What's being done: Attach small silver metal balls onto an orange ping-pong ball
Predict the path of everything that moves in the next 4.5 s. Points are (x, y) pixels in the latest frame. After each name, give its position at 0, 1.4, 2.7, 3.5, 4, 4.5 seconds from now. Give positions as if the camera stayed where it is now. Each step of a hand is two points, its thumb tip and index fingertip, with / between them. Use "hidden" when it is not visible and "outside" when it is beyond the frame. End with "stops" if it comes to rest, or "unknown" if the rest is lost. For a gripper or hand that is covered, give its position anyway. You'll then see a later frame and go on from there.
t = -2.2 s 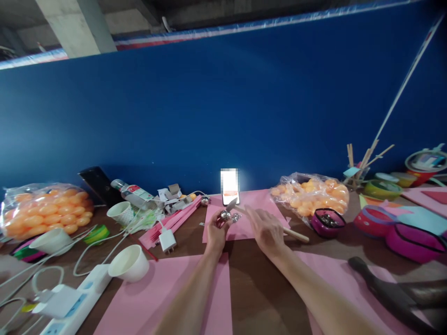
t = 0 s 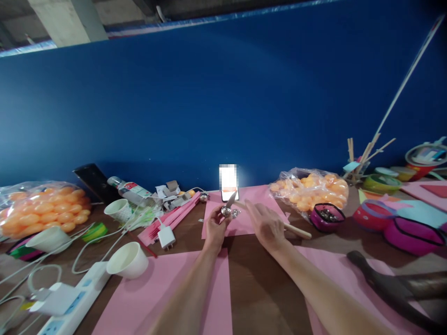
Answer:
small wooden-handled hammer: (268, 217) (268, 217) (291, 220) stops
left hand: (233, 217)/(225, 206) (229, 214)/(225, 207) (218, 210)/(216, 209) (221, 211)/(220, 207) stops
right hand: (252, 212)/(247, 201) (251, 212)/(248, 200) (247, 220)/(237, 212) (251, 217)/(243, 214) (247, 219)/(244, 220) (248, 219)/(246, 224)

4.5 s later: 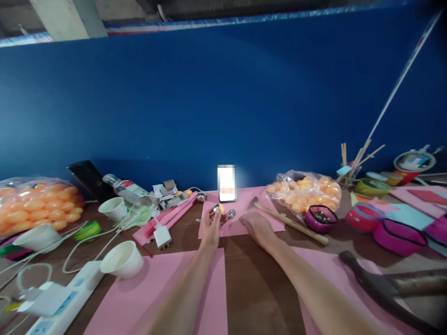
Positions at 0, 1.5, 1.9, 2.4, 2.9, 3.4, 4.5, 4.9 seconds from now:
orange ping-pong ball with silver metal pieces: (219, 209) (229, 213) (230, 212) (231, 214) (233, 216) stops
left hand: (219, 210)/(219, 208) (233, 217)/(228, 207) (233, 217)/(227, 205) (235, 219)/(227, 207) (239, 220)/(234, 210) (238, 221)/(234, 210) stops

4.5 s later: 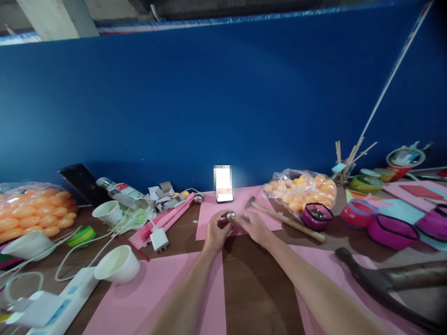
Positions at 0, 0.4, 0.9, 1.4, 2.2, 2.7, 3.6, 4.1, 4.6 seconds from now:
right hand: (236, 218)/(236, 223) (236, 218)/(236, 223) (237, 219)/(236, 224) (237, 219)/(236, 223) (236, 221)/(237, 222) (236, 222)/(233, 215) stops

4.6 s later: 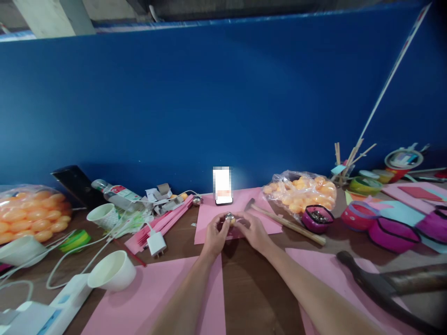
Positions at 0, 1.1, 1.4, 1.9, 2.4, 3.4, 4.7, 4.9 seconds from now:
small wooden-handled hammer: (283, 221) (280, 228) (276, 220) (270, 215) (264, 218) stops
orange ping-pong ball with silver metal pieces: (229, 219) (217, 215) (216, 214) (217, 216) stops
left hand: (230, 219)/(231, 214) (220, 215)/(214, 209) (222, 217)/(214, 208) (223, 217)/(215, 207) (226, 218)/(221, 209) (227, 219)/(220, 209) (225, 218)/(220, 209) (224, 216)/(218, 208)
right hand: (235, 222)/(232, 215) (264, 214)/(261, 214) (258, 209)/(254, 207) (251, 211)/(248, 205) (245, 216)/(237, 205) (249, 213)/(241, 201) stops

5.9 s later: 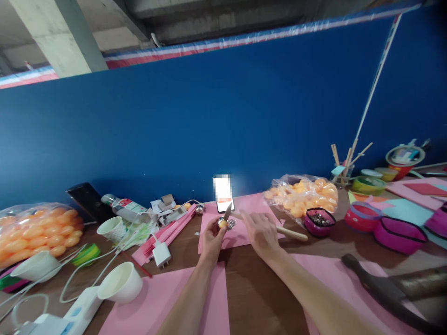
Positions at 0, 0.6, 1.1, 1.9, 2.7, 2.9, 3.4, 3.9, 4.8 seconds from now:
left hand: (226, 225)/(222, 216) (224, 224)/(222, 216) (223, 223)/(222, 216) (221, 223)/(222, 222) stops

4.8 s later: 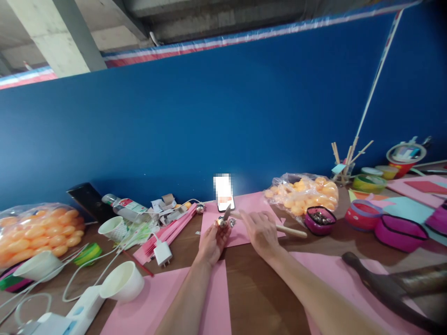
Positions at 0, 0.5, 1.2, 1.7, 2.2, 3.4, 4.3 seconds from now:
small wooden-handled hammer: (263, 222) (278, 219) (284, 226) stops
right hand: (248, 219)/(242, 209) (260, 214)/(252, 203) (266, 218)/(261, 214) (264, 217)/(261, 215) stops

